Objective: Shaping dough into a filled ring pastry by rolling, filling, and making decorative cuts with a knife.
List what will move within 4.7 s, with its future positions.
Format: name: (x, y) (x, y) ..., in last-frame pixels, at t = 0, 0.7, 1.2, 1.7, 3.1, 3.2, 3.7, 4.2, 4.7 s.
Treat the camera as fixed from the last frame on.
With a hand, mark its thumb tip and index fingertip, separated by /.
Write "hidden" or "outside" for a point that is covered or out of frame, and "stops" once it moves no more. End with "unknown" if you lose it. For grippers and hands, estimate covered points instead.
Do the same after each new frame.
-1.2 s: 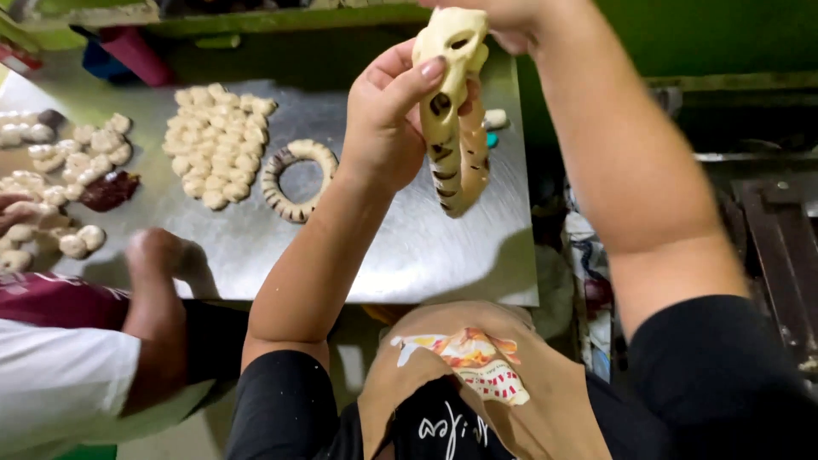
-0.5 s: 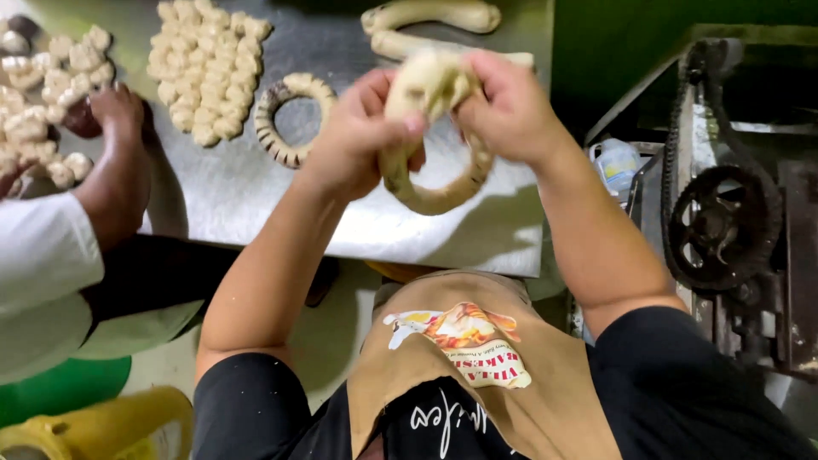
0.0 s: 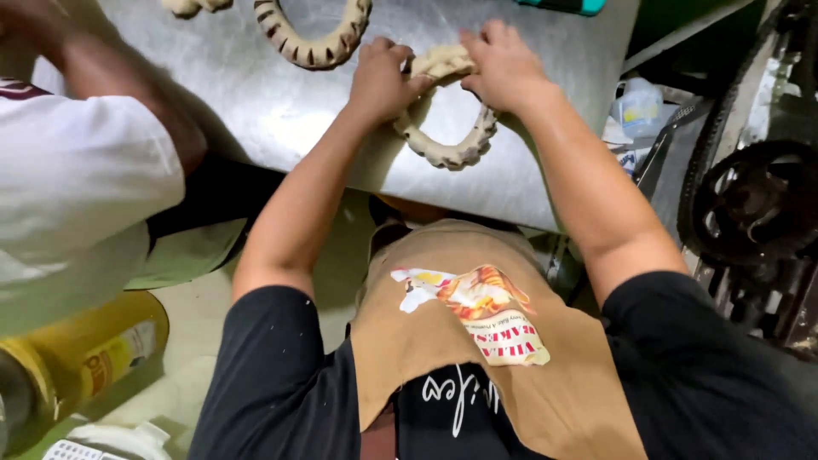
slashed filled dough ring: (445, 107) (447, 112) (458, 113) (463, 108) (446, 103) (446, 104) (447, 100) (447, 100) (443, 106)
left hand: (428, 81)/(410, 60) (423, 92)/(425, 67) (447, 96)/(442, 40) (442, 69)/(460, 34) (442, 73)/(447, 78) (441, 73)/(447, 78) (446, 74)/(440, 76) (457, 69)/(444, 62) (458, 69)/(454, 43)
right hand: (463, 83)/(464, 35) (468, 55)/(474, 57) (461, 79)/(457, 51) unknown

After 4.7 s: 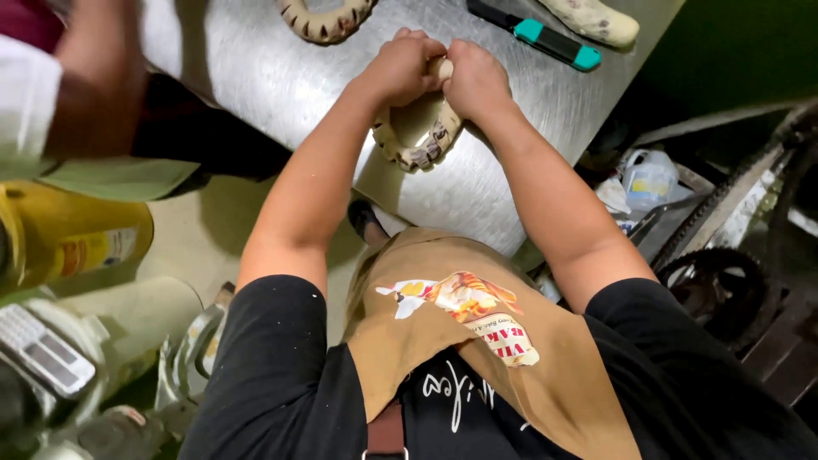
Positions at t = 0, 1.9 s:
left hand: (439, 85)/(443, 59) (422, 94)/(422, 61)
right hand: (448, 79)/(452, 64) (431, 94)/(448, 94)

